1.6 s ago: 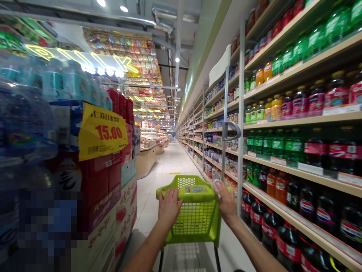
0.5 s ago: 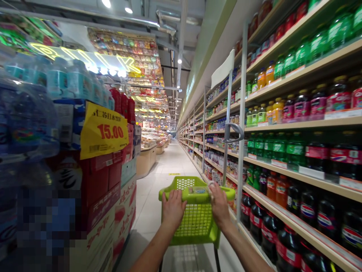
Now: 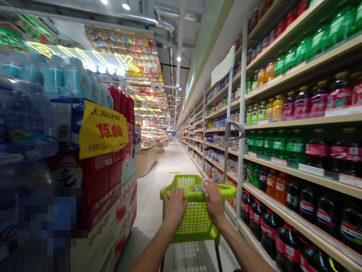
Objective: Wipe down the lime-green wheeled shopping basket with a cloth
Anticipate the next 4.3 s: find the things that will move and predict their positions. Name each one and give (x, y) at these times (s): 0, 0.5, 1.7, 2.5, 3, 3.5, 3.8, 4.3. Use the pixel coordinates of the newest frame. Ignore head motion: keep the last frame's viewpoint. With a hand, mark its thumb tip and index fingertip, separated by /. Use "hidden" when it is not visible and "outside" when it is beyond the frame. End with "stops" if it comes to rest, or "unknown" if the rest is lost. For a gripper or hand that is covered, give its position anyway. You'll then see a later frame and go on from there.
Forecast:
small white cloth: (205, 185) (201, 187) (182, 189) (191, 187) (196, 186) (192, 187) (185, 186) (182, 185)
left hand: (184, 198)/(184, 189) (183, 199)/(183, 189) (179, 190)/(181, 183) (187, 194)/(192, 188) (195, 194)/(198, 188) (190, 193)/(193, 188) (184, 193)/(187, 187) (180, 191)/(184, 185)
right hand: (209, 193)/(204, 184) (207, 196)/(200, 185) (210, 196)/(207, 187) (211, 192)/(207, 187) (211, 195)/(205, 191) stops

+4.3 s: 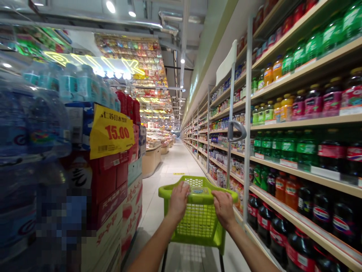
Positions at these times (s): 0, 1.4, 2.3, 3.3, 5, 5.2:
lime-green wheeled shopping basket: (197, 210) (201, 208) (186, 210) (194, 217) (199, 218) (199, 218)
small white cloth: (186, 187) (192, 192) (207, 199) (198, 206) hidden (183, 209)
left hand: (185, 192)/(188, 186) (191, 193)/(192, 194) (207, 204)/(211, 197) (199, 209)/(204, 203) unknown
right hand: (215, 198)/(210, 193) (222, 194)/(217, 187) (229, 200)/(222, 195) (237, 200)/(233, 199) (231, 206)/(227, 203) (227, 207)/(224, 203)

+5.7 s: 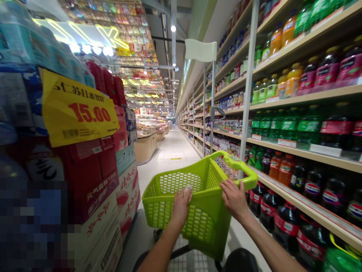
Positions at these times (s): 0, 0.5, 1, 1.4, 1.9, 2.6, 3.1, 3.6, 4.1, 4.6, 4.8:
small white cloth: (188, 191) (197, 189) (199, 188) (181, 190) (192, 187) (238, 176) (230, 183) (236, 175) (236, 181) (222, 188) (216, 206)
left hand: (184, 198)/(189, 190) (192, 196)/(197, 189) (195, 195)/(199, 188) (179, 198)/(184, 188) (189, 195)/(193, 184) (188, 205)/(185, 189) (192, 209)/(189, 189) (195, 209)/(190, 189) (198, 210)/(192, 189) (188, 211)/(184, 191) (188, 213)/(186, 192)
right hand: (224, 190)/(218, 185) (227, 191)/(219, 184) (227, 191)/(220, 184) (226, 192)/(218, 185) (221, 193)/(215, 184) (238, 182)/(231, 172) (238, 191)/(229, 183) (240, 189)/(232, 179) (240, 201)/(231, 191) (229, 202)/(219, 195) (223, 210)/(213, 203)

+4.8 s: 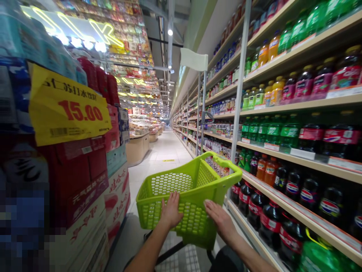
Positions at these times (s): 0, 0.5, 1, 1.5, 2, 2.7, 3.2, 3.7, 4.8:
lime-green wheeled shopping basket: (184, 199) (186, 198) (188, 197) (190, 197) (187, 194) (184, 191) (186, 195) stops
small white cloth: (206, 205) (195, 198) (176, 192) (149, 203) (170, 210) (182, 191) (198, 206) (207, 204) (243, 179)
left hand: (180, 213)/(178, 192) (168, 214)/(169, 194) (156, 218)/(157, 198) (129, 228)/(139, 207) (145, 215)/(154, 196) (160, 210)/(168, 192) (174, 211)/(179, 191) (178, 213)/(183, 192) (180, 213)/(185, 192)
right hand: (213, 208)/(203, 202) (201, 206)/(192, 200) (183, 207)/(174, 202) (150, 219)/(144, 215) (168, 216)/(163, 213) (184, 206)/(178, 201) (201, 210)/(192, 207) (213, 208)/(202, 203) (246, 192)/(238, 181)

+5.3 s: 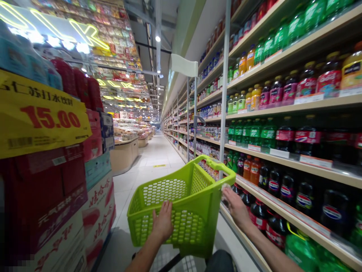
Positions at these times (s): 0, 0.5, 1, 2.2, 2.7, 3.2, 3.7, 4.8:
lime-green wheeled shopping basket: (178, 206) (177, 206) (179, 206) (186, 207) (184, 205) (182, 204) (183, 204) (185, 206)
small white cloth: (225, 190) (208, 183) (208, 181) (201, 191) (193, 194) (215, 182) (203, 190) (183, 203)
left hand: (166, 226)/(170, 202) (163, 229)/(168, 204) (157, 231)/(163, 206) (157, 235)/(161, 208) (156, 235)/(160, 208) (156, 234)/(160, 208) (157, 234)/(161, 208) (162, 235)/(163, 209)
right hand: (231, 196)/(223, 185) (218, 190)/(207, 184) (217, 186)/(208, 181) (211, 193)/(201, 187) (197, 200)/(191, 191) (221, 188)/(214, 182) (211, 194)/(203, 188) (191, 204)/(184, 198)

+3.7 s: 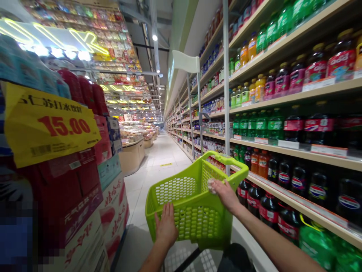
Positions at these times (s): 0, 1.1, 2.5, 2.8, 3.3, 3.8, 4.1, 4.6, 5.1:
lime-green wheeled shopping basket: (192, 199) (195, 202) (197, 205) (195, 203) (194, 199) stops
small white cloth: (211, 185) (192, 198) (160, 226) (174, 233) (184, 214) (189, 220) (186, 222) (189, 198) (205, 214)
left hand: (170, 228)/(171, 204) (174, 229)/(173, 205) (141, 242)/(145, 216) (153, 234)/(157, 209) (170, 229)/(174, 205) (189, 223)/(193, 218) (187, 221)/(189, 221) (179, 206)/(178, 197) (186, 220)/(187, 200)
right hand: (219, 189)/(211, 183) (201, 199)/(193, 194) (165, 235)/(159, 229) (175, 234)/(171, 228) (193, 225)/(185, 217) (198, 227)/(189, 211) (190, 236)/(184, 218) (196, 211)/(186, 205) (211, 217)/(201, 212)

